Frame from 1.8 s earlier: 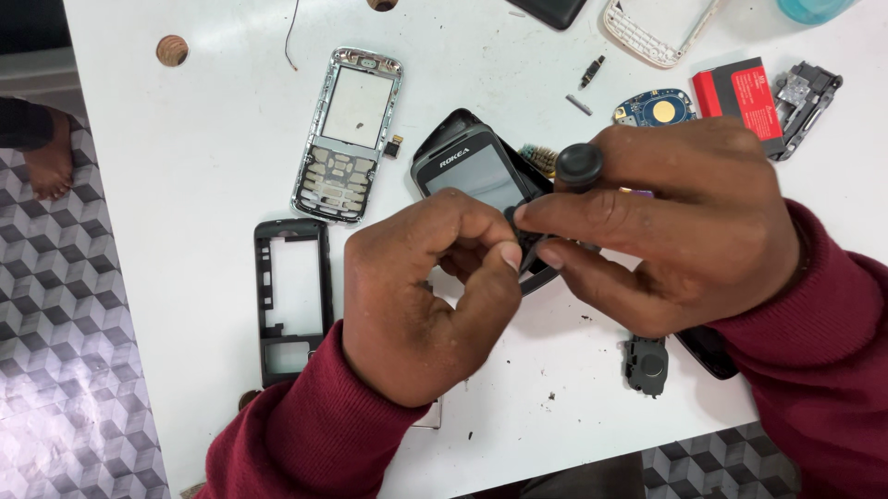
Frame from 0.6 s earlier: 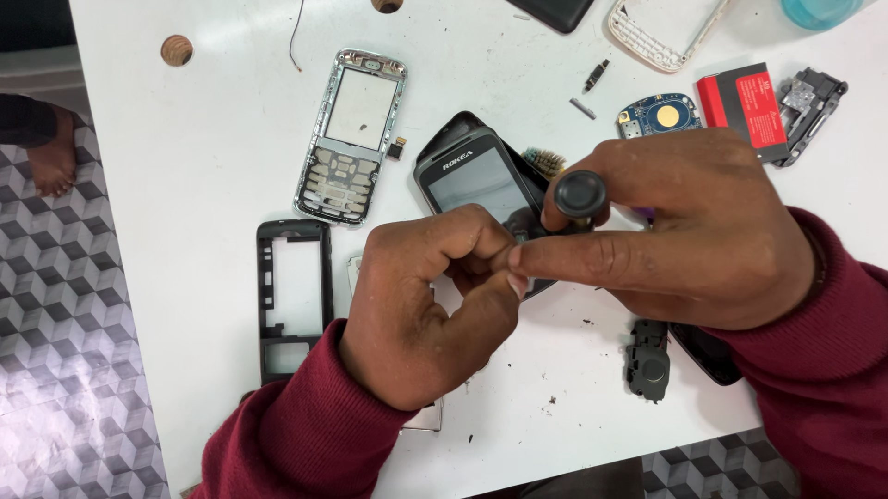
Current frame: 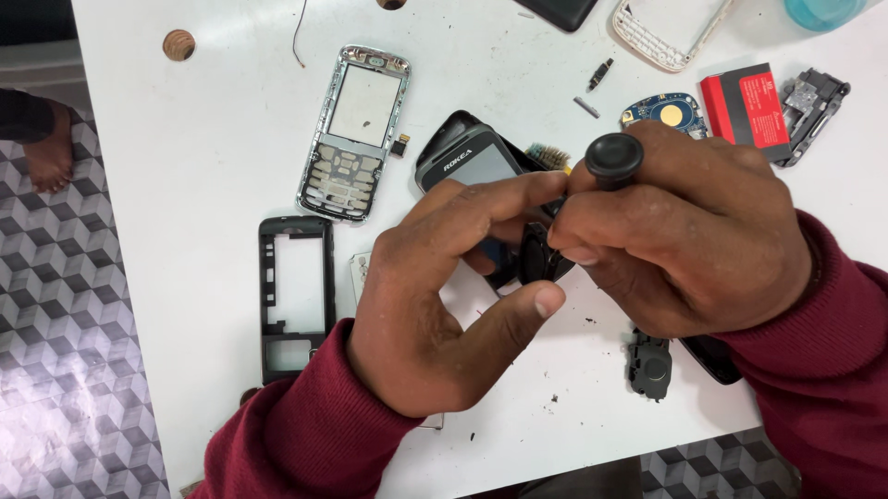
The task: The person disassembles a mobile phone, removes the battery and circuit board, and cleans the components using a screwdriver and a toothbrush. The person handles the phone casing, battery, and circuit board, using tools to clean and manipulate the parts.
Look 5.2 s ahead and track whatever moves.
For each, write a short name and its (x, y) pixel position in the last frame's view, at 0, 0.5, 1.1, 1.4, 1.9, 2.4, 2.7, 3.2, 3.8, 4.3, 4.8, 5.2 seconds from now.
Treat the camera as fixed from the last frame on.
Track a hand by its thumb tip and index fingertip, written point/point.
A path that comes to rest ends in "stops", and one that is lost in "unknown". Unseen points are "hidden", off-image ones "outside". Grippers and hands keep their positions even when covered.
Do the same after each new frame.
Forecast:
green screwdriver with black cap: (612, 169) (615, 148) (623, 135) (635, 125) (654, 114) (627, 116) (623, 130) (689, 131) (643, 163) (648, 119) (677, 66) (685, 63)
small square black speaker with wire: (536, 252) (521, 240) (515, 217) (523, 228) (521, 216) (515, 227) (517, 223) (476, 200) (498, 212) (607, 403) stops
black Nokia phone front with screen: (477, 172) (477, 172) (477, 172) (477, 172) (477, 172) (477, 172) (477, 172) (477, 172) (477, 172) (477, 172) (477, 172) (506, 211)
left hand: (560, 293)/(548, 176) (481, 238)/(519, 239) (509, 246)/(521, 205) (504, 239)/(523, 239) (503, 243)/(523, 217) (493, 229)/(512, 221) (483, 233)/(498, 218) (457, 194)/(463, 188) (473, 206)/(480, 193) (506, 272)/(544, 258) (524, 262)/(512, 211) (537, 290)/(541, 189)
right hand: (559, 226)/(575, 217) (570, 191)/(577, 191) (567, 173)/(578, 174) (585, 167)/(589, 173) (576, 164)/(594, 157) (582, 173)/(601, 170) (571, 228)/(569, 163) (597, 197)/(609, 172) (570, 211)/(593, 195) (608, 115)/(594, 81) (661, 70)/(657, 20) outside/(758, 28)

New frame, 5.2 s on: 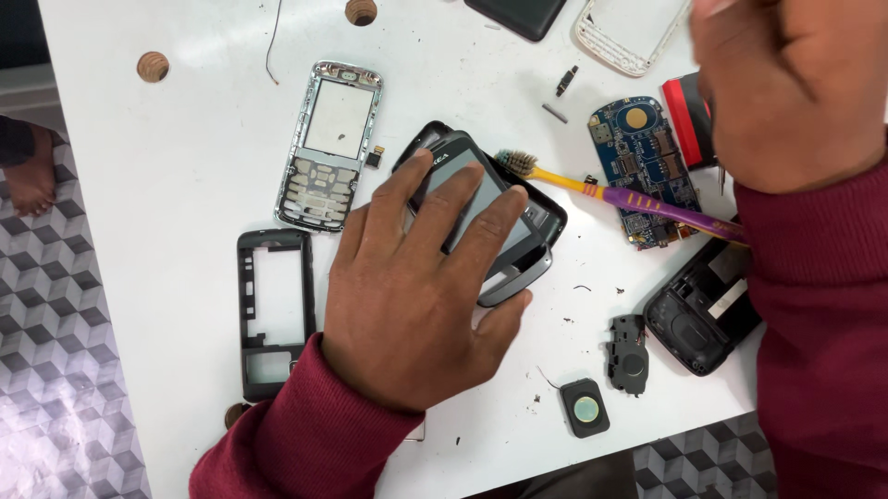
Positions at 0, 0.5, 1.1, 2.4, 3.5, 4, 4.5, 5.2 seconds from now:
green screwdriver with black cap: (640, 70) (649, 67) (653, 51) outside (692, 46) (619, 109) (650, 59) (632, 78)
black Nokia phone front with screen: (479, 219) (453, 207) (442, 216) (471, 294) (462, 296) stops
silver phone keypad frame: (329, 147) (329, 147) (329, 147) (329, 147) (357, 126) (350, 130) (303, 94) (341, 113)
white phone bezel: (631, 25) (631, 25) (631, 25) (631, 25) outside (528, 40) (506, 58) (506, 58)
left hand: (514, 296)/(512, 197) (479, 212)/(454, 163) (431, 169)/(392, 108) (462, 201)/(462, 189) (385, 169)/(317, 84) (391, 171)/(299, 74) (341, 121)/(265, 53) (382, 176)/(391, 150)
right hand: (723, 8)/(710, 35) (640, 57)/(597, 54) (624, 86)/(599, 15) (688, 32)/outside (657, 79)/(660, 44) (594, 123)/(585, 101) (623, 74)/(608, 35) (598, 96)/(595, 58)

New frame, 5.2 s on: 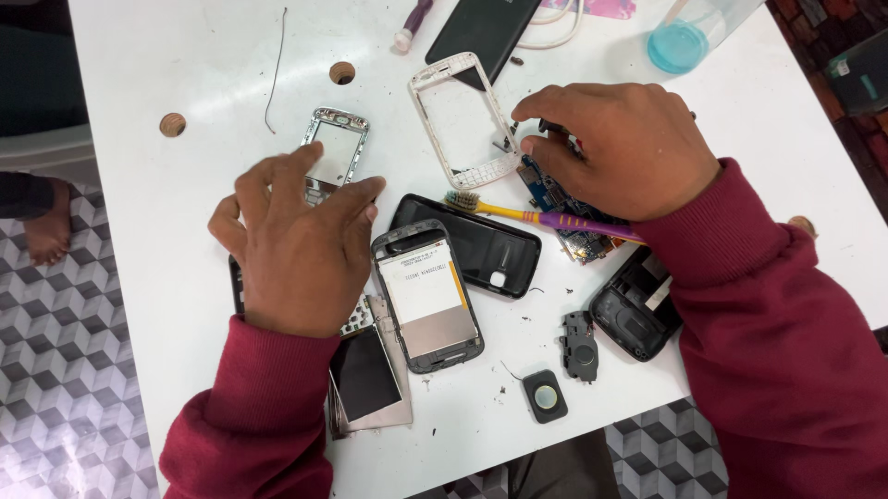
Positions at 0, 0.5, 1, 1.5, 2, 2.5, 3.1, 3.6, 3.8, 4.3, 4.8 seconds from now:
green screwdriver with black cap: (554, 130) (607, 108) hidden hidden hidden (634, 89) (591, 147) (596, 134) (594, 136) (588, 142) (587, 146)
blue circuit board: (572, 211) (572, 211) (573, 198) (560, 183) (564, 201) (561, 150) (462, 183) (461, 161) (457, 165) (465, 176) (449, 179)
tiny camera module: (354, 190) (347, 191) (353, 180) (358, 178) (363, 184) (374, 201) (387, 222) (381, 202) (359, 205) (386, 214) (371, 193)
left hand: (365, 212)/(372, 191) (345, 180)/(348, 179) (350, 174)/(344, 175) (350, 172)/(347, 177) (355, 180)/(350, 176) (359, 184)/(355, 176) (378, 223)/(391, 203) (385, 210)/(377, 195) (395, 213)/(367, 167) (416, 221)/(395, 205) (381, 203)/(360, 205)
right hand: (530, 144)/(525, 117) (563, 121)/(572, 94) (559, 215)/(560, 145) (554, 211)/(541, 115) (570, 243)/(566, 142) (568, 133)/(600, 97) (539, 169)/(569, 156) (539, 149)/(570, 139) (536, 155)/(567, 143) (535, 165)/(562, 151) (573, 159)/(549, 161)

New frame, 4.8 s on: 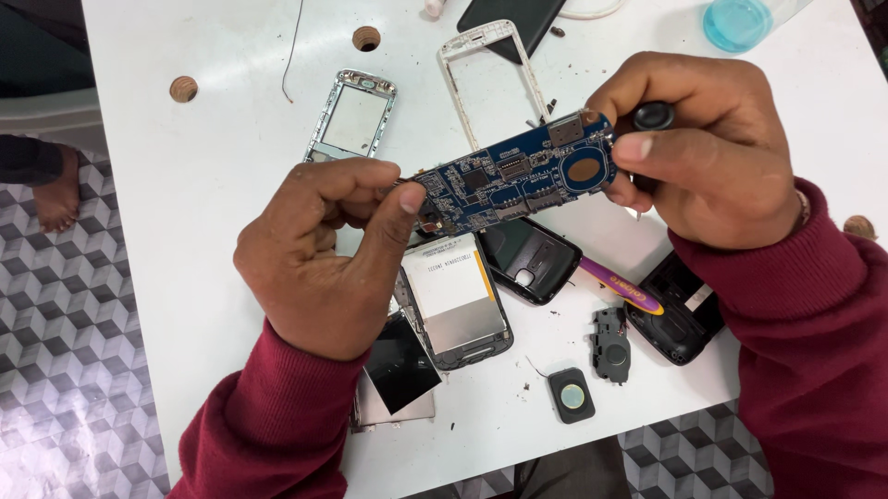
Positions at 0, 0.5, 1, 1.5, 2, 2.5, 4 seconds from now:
green screwdriver with black cap: (649, 130) (648, 180) (606, 194) (571, 206) (576, 204) (563, 223) (570, 211)
blue circuit board: (511, 175) (477, 183) (466, 236) (474, 240) (482, 244) (486, 258) (486, 243)
tiny camera module: (405, 182) (353, 162) (400, 177) (407, 189) (430, 201) (443, 202) (430, 203)
left hand: (410, 188)/(387, 189) (361, 164)/(340, 155) (399, 193)/(380, 182) (408, 199)/(390, 198) (421, 210)/(409, 196) (434, 219)/(423, 203) (428, 218)/(415, 189)
right hand: (632, 144)/(602, 146) (582, 219)/(572, 197) (510, 243)/(491, 238) (509, 239)/(494, 165) (517, 237)/(496, 163) (514, 231)/(481, 202) (510, 226)/(480, 159)

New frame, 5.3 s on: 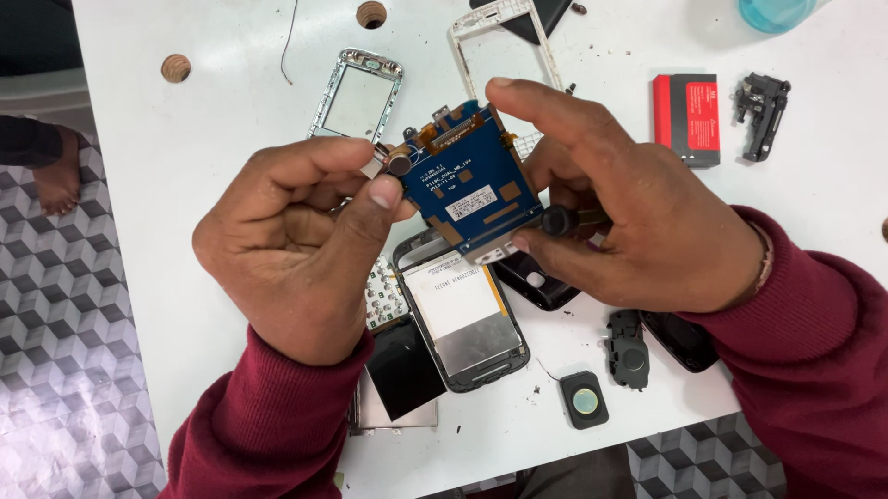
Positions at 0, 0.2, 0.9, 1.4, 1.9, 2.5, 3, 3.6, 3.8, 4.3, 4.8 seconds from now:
green screwdriver with black cap: (574, 220) (605, 188) (651, 161) (682, 147) (658, 174) (629, 207) (636, 209) (632, 211) (631, 211) (626, 211) (619, 214)
blue circuit board: (468, 183) (476, 173) (493, 138) (527, 171) (519, 213) (503, 220) (509, 216) (508, 219) (508, 219) (506, 225) (513, 228)
tiny camera module: (376, 162) (374, 167) (403, 167) (423, 166) hidden hidden hidden (476, 221) (480, 227) hidden hidden
left hand: (376, 175)/(358, 160) (368, 172)/(362, 159) (410, 174)/(401, 159) (411, 179)/(409, 155) (461, 220)/(462, 194) (463, 216)/(457, 188) (469, 221)/(459, 195) (469, 231)/(461, 223) (475, 235)/(466, 227) (469, 225)/(449, 226) (473, 236)/(450, 243)
right hand: (530, 240)/(506, 92) (542, 204)/(523, 141) (549, 165)/(562, 127) (551, 156)/(553, 160) (549, 187)/(537, 188) (525, 207)/(554, 139) (534, 207)/(579, 113) (526, 215)/(566, 112) (525, 222)/(563, 119) (518, 227)/(546, 133) (513, 225)/(524, 147)

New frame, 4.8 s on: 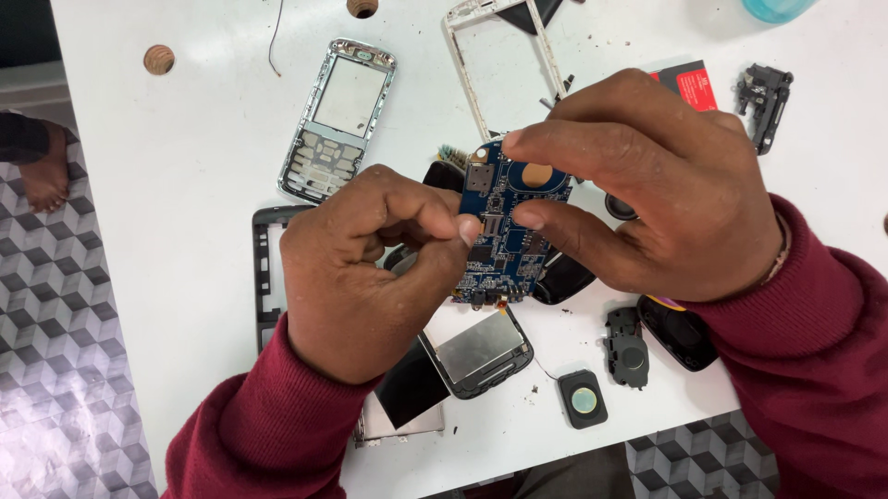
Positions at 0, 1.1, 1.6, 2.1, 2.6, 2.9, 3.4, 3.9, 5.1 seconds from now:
green screwdriver with black cap: (622, 207) (600, 197) (602, 199) (608, 203) (611, 207) (608, 214) (614, 203) (619, 219) (622, 198)
blue circuit board: (511, 222) (523, 236) (524, 230) (525, 227) (522, 217) (514, 220) (522, 220) (519, 238) (520, 218)
left hand: (469, 231)/(445, 238) (491, 245)/(481, 191) (491, 248)/(483, 196) (489, 237)/(483, 196) (464, 210)/(442, 179) (468, 214)/(450, 179) (455, 224)/(463, 202) (463, 215)/(457, 183) (494, 230)/(458, 156)
right hand: (510, 219)/(522, 137) (493, 238)/(514, 138) (510, 221)/(514, 139) (518, 208)/(515, 143) (513, 213)/(515, 145) (521, 209)/(503, 158) (517, 220)/(531, 120) (516, 242)/(532, 144) (513, 210)/(528, 124)

